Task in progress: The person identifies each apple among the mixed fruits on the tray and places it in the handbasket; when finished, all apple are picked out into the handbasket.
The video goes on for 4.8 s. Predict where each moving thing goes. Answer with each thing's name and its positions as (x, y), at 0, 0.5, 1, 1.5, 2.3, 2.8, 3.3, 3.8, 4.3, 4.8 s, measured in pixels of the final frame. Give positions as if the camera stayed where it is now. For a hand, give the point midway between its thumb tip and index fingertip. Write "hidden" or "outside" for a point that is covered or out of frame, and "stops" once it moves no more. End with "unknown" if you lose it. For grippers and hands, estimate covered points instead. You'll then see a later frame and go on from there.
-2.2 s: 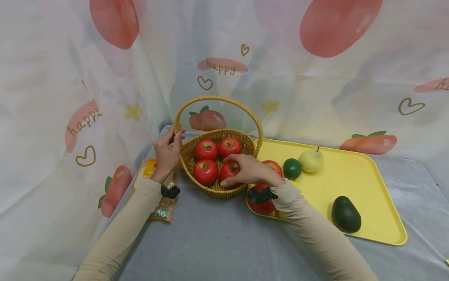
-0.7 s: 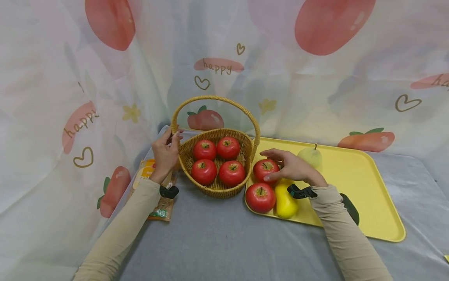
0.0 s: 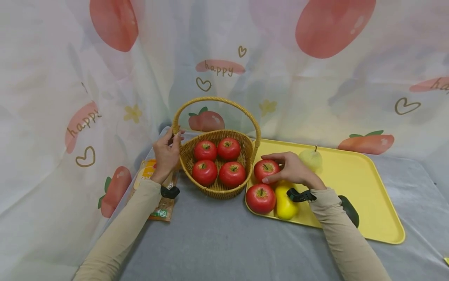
red apple: (267, 171) (273, 167) (263, 164) (231, 165) (196, 152) (192, 151) stops
right hand: (271, 168) (279, 163) (269, 159) (239, 157) (202, 146) (196, 145) (196, 146) (197, 149) stops

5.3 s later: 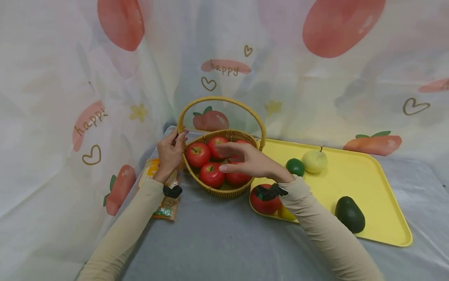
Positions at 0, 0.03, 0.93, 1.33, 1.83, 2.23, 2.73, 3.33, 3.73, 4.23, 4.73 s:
red apple: (265, 200) (265, 200) (265, 200) (270, 201) (270, 196) (267, 190) (245, 174) (224, 155) (222, 149) stops
right hand: (227, 158) (230, 159) (274, 195) (270, 197) (271, 193) (272, 182) (253, 166) (231, 151) (228, 146) stops

